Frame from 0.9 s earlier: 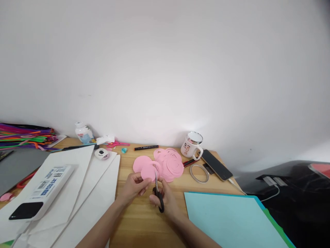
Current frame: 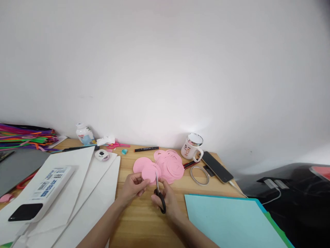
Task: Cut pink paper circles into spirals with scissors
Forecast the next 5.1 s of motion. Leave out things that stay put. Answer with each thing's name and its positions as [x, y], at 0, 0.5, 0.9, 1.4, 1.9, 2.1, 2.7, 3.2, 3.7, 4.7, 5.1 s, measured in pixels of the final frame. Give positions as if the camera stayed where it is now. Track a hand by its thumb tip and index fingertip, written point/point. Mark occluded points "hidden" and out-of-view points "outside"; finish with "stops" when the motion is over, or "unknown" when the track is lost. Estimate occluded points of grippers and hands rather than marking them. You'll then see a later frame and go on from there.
left hand: [151, 180]/[147, 186] [153, 180]/[148, 190] [154, 184]/[149, 192] [152, 182]/[147, 190] [148, 178]/[144, 189] [152, 181]/[147, 193] [152, 183]/[149, 193] [151, 181]/[145, 191] [153, 182]/[147, 194] [152, 183]/[148, 193] [150, 179]/[145, 192]
right hand: [152, 198]/[155, 182] [149, 200]/[153, 185] [149, 201]/[154, 183] [150, 198]/[155, 183] [150, 200]/[153, 186] [148, 201]/[152, 186] [149, 200]/[154, 184] [151, 199]/[154, 185] [147, 203]/[151, 187] [149, 201]/[152, 194] [148, 201]/[153, 197]

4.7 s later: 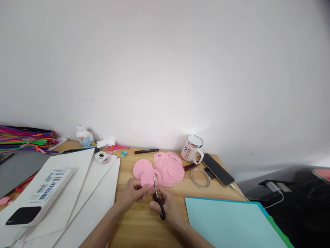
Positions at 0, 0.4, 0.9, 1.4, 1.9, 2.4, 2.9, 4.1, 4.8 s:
left hand: [152, 186]/[148, 196] [149, 182]/[144, 195] [154, 189]/[145, 204] [152, 188]/[148, 199] [150, 182]/[145, 195] [151, 186]/[147, 196] [149, 181]/[142, 194] [151, 182]/[148, 196] [152, 184]/[150, 198]

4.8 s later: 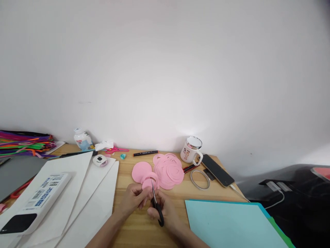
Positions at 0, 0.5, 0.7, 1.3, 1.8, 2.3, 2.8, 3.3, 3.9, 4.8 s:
black-handled scissors: [156, 205] [157, 203] [157, 203] [156, 203] [157, 205] [156, 203] [157, 205] [159, 200] [164, 193] [157, 197]
pink paper spiral: [149, 183] [150, 184] [149, 183] [149, 182] [149, 184] [148, 186] [148, 189] [147, 190] [144, 195] [145, 197]
left hand: [152, 187]/[149, 202] [150, 188]/[147, 201] [150, 186]/[144, 201] [149, 185]/[145, 199] [151, 188]/[148, 201] [148, 183]/[142, 198] [150, 187]/[141, 202] [150, 186]/[141, 200] [146, 184]/[142, 187] [143, 192]/[142, 190]
right hand: [146, 213]/[152, 203] [148, 212]/[152, 201] [148, 211]/[152, 201] [147, 211]/[152, 203] [148, 216]/[151, 202] [147, 212]/[153, 205] [147, 216]/[151, 204] [148, 204]/[154, 201] [156, 194]/[162, 187] [158, 201]/[155, 194]

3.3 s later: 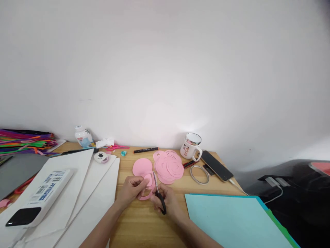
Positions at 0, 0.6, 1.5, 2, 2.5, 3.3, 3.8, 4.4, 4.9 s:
black-handled scissors: [159, 194] [164, 187] [157, 192] [157, 191] [160, 188] [163, 186] [162, 186] [173, 180] [190, 160]
pink paper spiral: [147, 185] [145, 190] [145, 192] [146, 197] [148, 203] [147, 205] [147, 205] [159, 187] [174, 166]
left hand: [150, 180]/[142, 194] [146, 179]/[143, 182] [143, 187]/[142, 185] [144, 188]/[145, 189] [149, 193]/[150, 189] [149, 192]/[151, 193] [147, 195]/[149, 199] [142, 177]/[144, 174] [143, 177]/[145, 178]
right hand: [148, 198]/[154, 195] [156, 188]/[161, 181] [158, 195]/[155, 189] [157, 195]/[155, 189] [157, 191]/[158, 188] [157, 187]/[161, 185] [156, 188]/[161, 185] [162, 181]/[167, 175] [183, 156]/[184, 155]

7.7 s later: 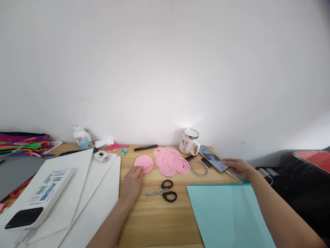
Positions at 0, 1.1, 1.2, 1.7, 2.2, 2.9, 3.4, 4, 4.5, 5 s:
black-handled scissors: [163, 192] [161, 190] [161, 190] [160, 193] [173, 166] [170, 171] [168, 173] [159, 187] stops
pink paper circle: [143, 163] [143, 162] [144, 162] [144, 163] [137, 158] [152, 161] [151, 168] [143, 165] [146, 167] [146, 168]
left hand: [142, 171]/[146, 169] [139, 167]/[139, 164] [138, 167]/[139, 163] [137, 165]/[138, 164] [137, 163]/[135, 162] [154, 168]/[153, 169] [157, 172]/[152, 187] [149, 166]/[146, 182] [153, 169]/[151, 176] [153, 169]/[152, 173]
right hand: [222, 164]/[223, 161] [170, 196]/[165, 198] [169, 192]/[165, 195] [171, 195]/[164, 193] [174, 174]/[171, 155] [160, 174]/[163, 168] [158, 175]/[163, 170] [151, 192]/[153, 184] [155, 196]/[153, 187] [153, 199]/[153, 187]

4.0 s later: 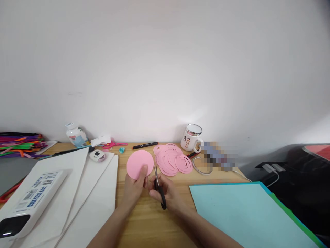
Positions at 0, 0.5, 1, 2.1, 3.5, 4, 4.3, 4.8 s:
pink paper circle: [140, 165] [144, 167] [144, 168] [146, 172] [146, 171] stops
left hand: [148, 166]/[144, 183] [151, 169]/[150, 176] [152, 170]/[151, 174] [157, 174]/[154, 173] [158, 176]/[154, 173] [156, 175]/[153, 170] [155, 174]/[153, 181] [155, 175]/[152, 172]
right hand: [150, 196]/[152, 186] [154, 202]/[152, 189] [151, 205]/[153, 189] [150, 199]/[156, 184] [152, 197]/[158, 183] [152, 195]/[159, 186] [153, 192]/[158, 186] [152, 195]/[159, 184]

